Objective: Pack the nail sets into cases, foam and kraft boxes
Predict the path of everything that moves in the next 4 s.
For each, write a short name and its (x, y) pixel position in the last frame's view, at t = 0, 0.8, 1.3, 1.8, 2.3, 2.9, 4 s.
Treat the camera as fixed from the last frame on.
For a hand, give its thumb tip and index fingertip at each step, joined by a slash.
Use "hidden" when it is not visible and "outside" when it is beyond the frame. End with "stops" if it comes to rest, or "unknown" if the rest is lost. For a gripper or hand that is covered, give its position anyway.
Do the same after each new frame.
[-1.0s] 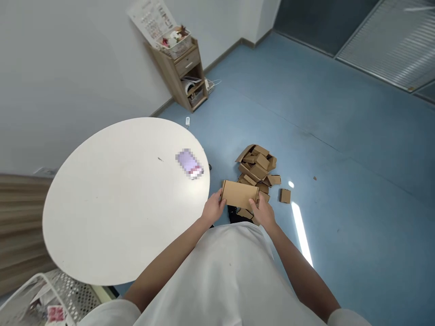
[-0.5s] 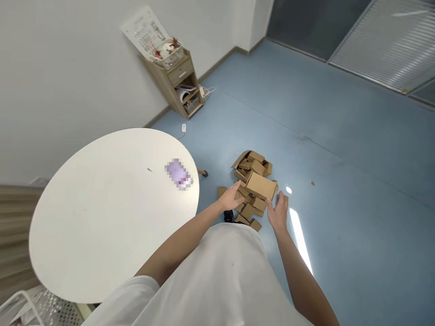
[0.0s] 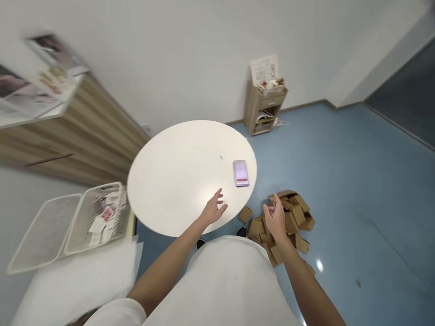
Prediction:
red-pink nail set on white card: (107, 214) (107, 214) (107, 214) (107, 214) (108, 215) (116, 215) (187, 210)
left hand: (227, 205)/(222, 189) (147, 239)/(148, 229) (138, 247)/(138, 240) (124, 244)/(124, 238) (97, 226)/(97, 226) (108, 222)/(104, 222) (178, 204)/(178, 194)
right hand: (266, 206)/(275, 194) (146, 231)/(152, 224) unknown

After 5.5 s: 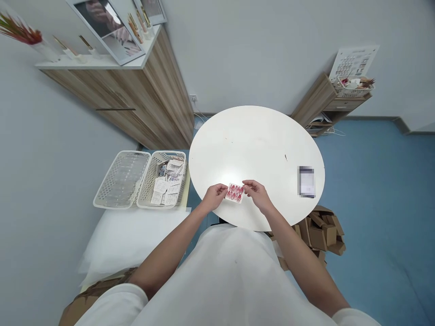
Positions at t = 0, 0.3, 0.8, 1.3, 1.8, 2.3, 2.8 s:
red-pink nail set on white card: (235, 193) (241, 192) (254, 190) (241, 187) (205, 174) (197, 169) (205, 166)
left hand: (229, 191)/(230, 191) (235, 189)/(237, 189) (242, 184)/(240, 179) (231, 191)/(230, 184) (203, 181)/(201, 175) (200, 179)/(195, 170) (228, 190)/(222, 177)
right hand: (245, 186)/(242, 183) (244, 186)/(242, 185) (256, 186)/(253, 187) (240, 191)/(239, 177) (211, 184)/(208, 172) (203, 179)/(201, 171) (251, 187)/(251, 177)

